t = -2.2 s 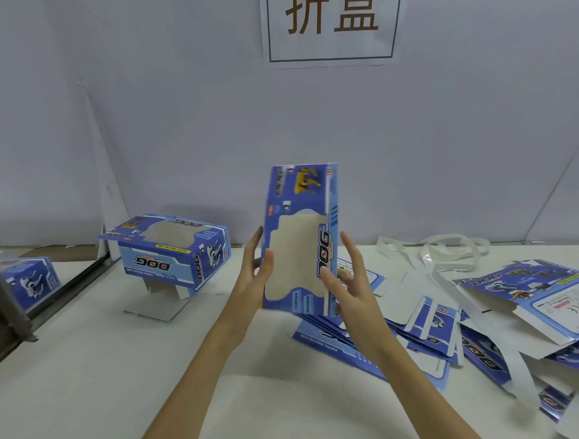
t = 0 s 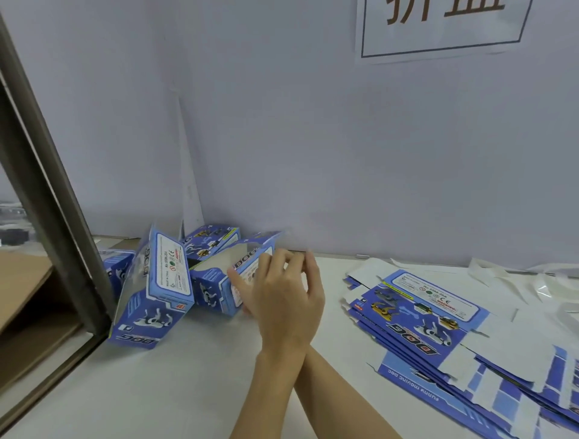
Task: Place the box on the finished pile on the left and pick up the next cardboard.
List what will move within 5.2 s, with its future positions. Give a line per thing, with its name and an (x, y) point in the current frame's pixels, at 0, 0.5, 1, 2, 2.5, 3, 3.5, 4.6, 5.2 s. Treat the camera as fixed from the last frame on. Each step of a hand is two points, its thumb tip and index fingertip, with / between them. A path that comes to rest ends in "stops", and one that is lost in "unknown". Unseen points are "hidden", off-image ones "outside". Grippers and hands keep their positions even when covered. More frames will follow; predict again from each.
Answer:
blue DOG toy box: hidden hidden (227, 237) (255, 234) (255, 234) (292, 258) (255, 268) (150, 246) (150, 246)
blue DOG toy box: (154, 290) (154, 290) (154, 290) (177, 227) (112, 237) stops

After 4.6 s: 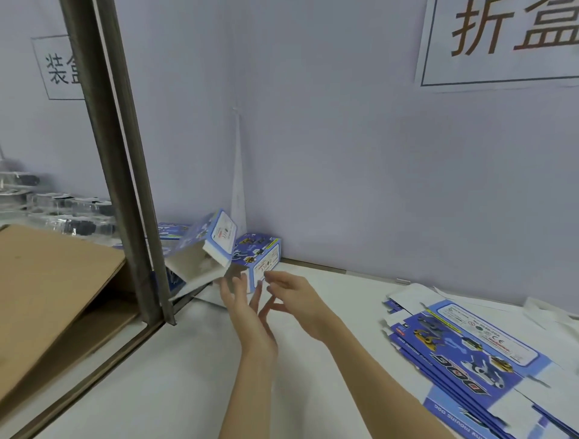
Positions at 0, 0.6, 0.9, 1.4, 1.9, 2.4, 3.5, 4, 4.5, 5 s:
blue DOG cardboard carton: (470, 351) (470, 351) (470, 351) (472, 351) (448, 263) (440, 302) (455, 307) (407, 289) (409, 303) (433, 342)
left hand: (237, 278)/(223, 271) (291, 285)/(306, 291) (328, 298)/(341, 309) (382, 325)/(390, 336) (405, 304)/(384, 276) (438, 325)/(374, 278) (468, 338)/(438, 324) unknown
right hand: (274, 288)/(267, 273) (379, 329)/(399, 295) (410, 354)/(452, 332) (429, 359)/(445, 344) (567, 305)/(525, 293) (515, 348)/(479, 339) (482, 348)/(490, 326) (467, 349)/(477, 315) (460, 352)/(449, 326) (468, 356)/(490, 300)

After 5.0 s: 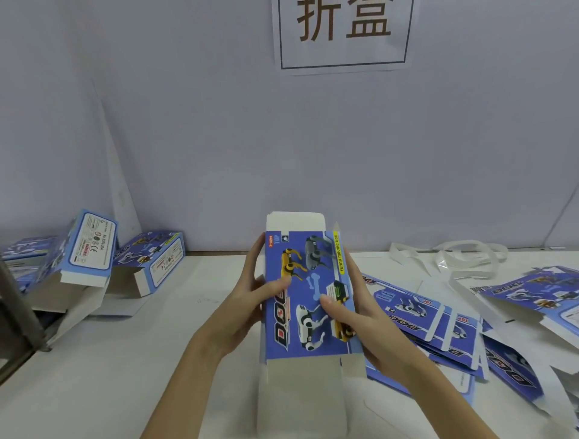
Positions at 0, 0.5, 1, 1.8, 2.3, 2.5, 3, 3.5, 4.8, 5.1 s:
blue DOG cardboard carton: (308, 294) (317, 322) (316, 329) (313, 330) (314, 332) (312, 336) (315, 345) (311, 338) (308, 282) (315, 284)
left hand: (294, 276)/(271, 237) (307, 278)/(301, 259) (305, 283)/(301, 262) (298, 271)/(292, 248) (297, 268)/(291, 261) (284, 245)/(287, 266) (283, 251)/(303, 275) (288, 255)/(298, 259) (292, 252)/(276, 219) (300, 238)/(294, 226)
right hand: (320, 297)/(337, 249) (339, 277)/(339, 258) (340, 275)/(334, 267) (344, 278)/(342, 273) (343, 278)/(340, 271) (335, 280)/(335, 261) (329, 281)/(330, 253) (339, 255)/(326, 255) (338, 260)/(334, 230) (360, 242)/(349, 229)

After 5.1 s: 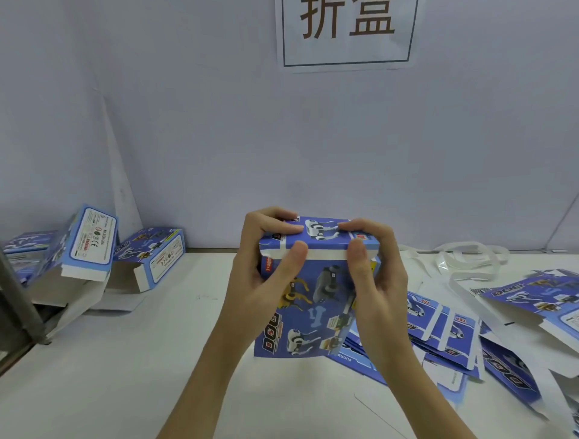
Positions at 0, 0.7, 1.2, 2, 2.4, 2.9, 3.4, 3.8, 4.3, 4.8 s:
blue DOG cardboard carton: (312, 282) (303, 287) (298, 290) (293, 290) (294, 291) (293, 292) (292, 291) (294, 291) (309, 285) (316, 287)
left hand: (298, 236)/(292, 224) (292, 233)/(291, 231) (282, 230)/(276, 238) (294, 242)/(288, 239) (290, 241)/(282, 244) (304, 266)/(286, 237) (291, 247)/(281, 241) (299, 259)/(283, 255) (280, 235)/(304, 219) (285, 246)/(290, 236)
right hand: (358, 241)/(347, 228) (344, 242)/(334, 237) (355, 248)/(329, 230) (348, 253)/(331, 225) (349, 257)/(324, 236) (338, 265)/(321, 248) (349, 264)/(320, 248) (350, 264)/(323, 252) (351, 259)/(338, 235) (357, 259)/(343, 238)

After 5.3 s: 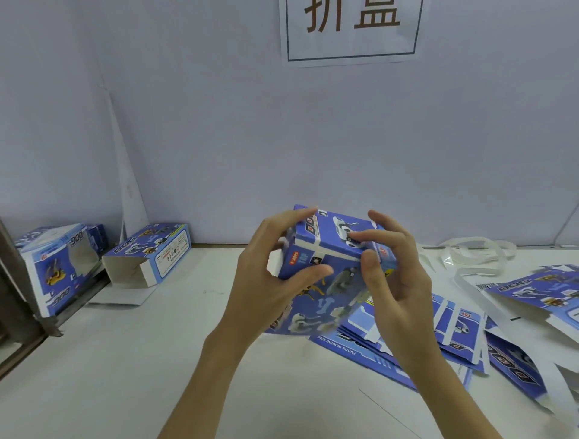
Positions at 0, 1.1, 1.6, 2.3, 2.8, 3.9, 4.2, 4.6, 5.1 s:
blue DOG cardboard carton: (326, 272) (290, 299) (289, 296) (284, 302) (283, 301) (282, 289) (281, 285) (323, 264) (329, 266)
left hand: (328, 261)/(305, 210) (316, 267)/(311, 237) (321, 268)/(310, 242) (319, 269)/(320, 240) (320, 267)/(321, 239) (322, 269)/(321, 243) (321, 271)/(317, 243) (334, 294)/(324, 250) (294, 245)/(284, 236)
right hand: (373, 252)/(361, 233) (325, 280)/(331, 274) (330, 278)/(330, 275) (337, 281)/(333, 278) (333, 284)/(328, 279) (333, 283)/(329, 281) (329, 284)/(326, 279) (374, 251)/(328, 270) (359, 272)/(346, 261)

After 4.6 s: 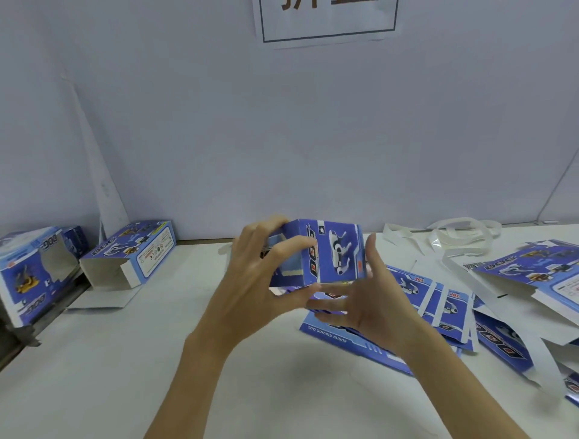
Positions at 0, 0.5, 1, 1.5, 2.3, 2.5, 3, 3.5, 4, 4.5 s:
blue DOG cardboard carton: (308, 253) (316, 255) (311, 253) (306, 267) (319, 303) (306, 304) (318, 308) (305, 310) stops
left hand: (320, 284)/(307, 239) (277, 236)/(268, 227) (297, 258)/(272, 221) (297, 258)/(273, 223) (289, 243)/(281, 210) (284, 247)/(268, 210) (289, 252)/(275, 245) (270, 249)/(272, 253) (283, 246)/(274, 243) (278, 249)/(284, 250)
right hand: (360, 237)/(314, 260) (346, 259)/(333, 250) (317, 276)/(347, 224) (309, 282)/(344, 218) (306, 274)/(352, 218) (328, 265)/(347, 223) (345, 253)/(335, 236) (321, 259)/(322, 240) (331, 263)/(340, 247) (354, 264)/(352, 242)

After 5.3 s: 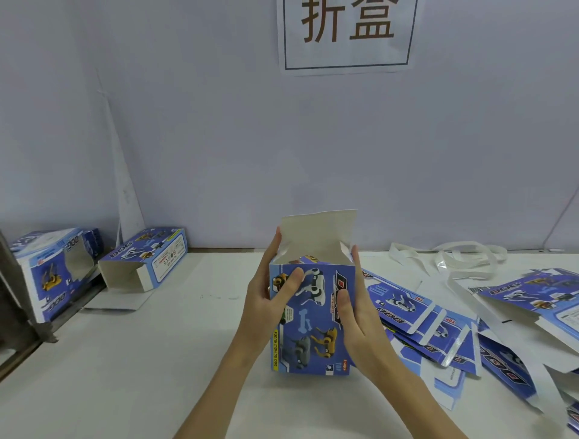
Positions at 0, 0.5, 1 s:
blue DOG cardboard carton: (311, 312) (307, 318) (298, 263)
left hand: (305, 268)/(281, 230) (299, 263)/(273, 227) (260, 243)/(244, 239)
right hand: (337, 288)/(353, 249) (332, 289)/(340, 252) (326, 290)/(329, 269)

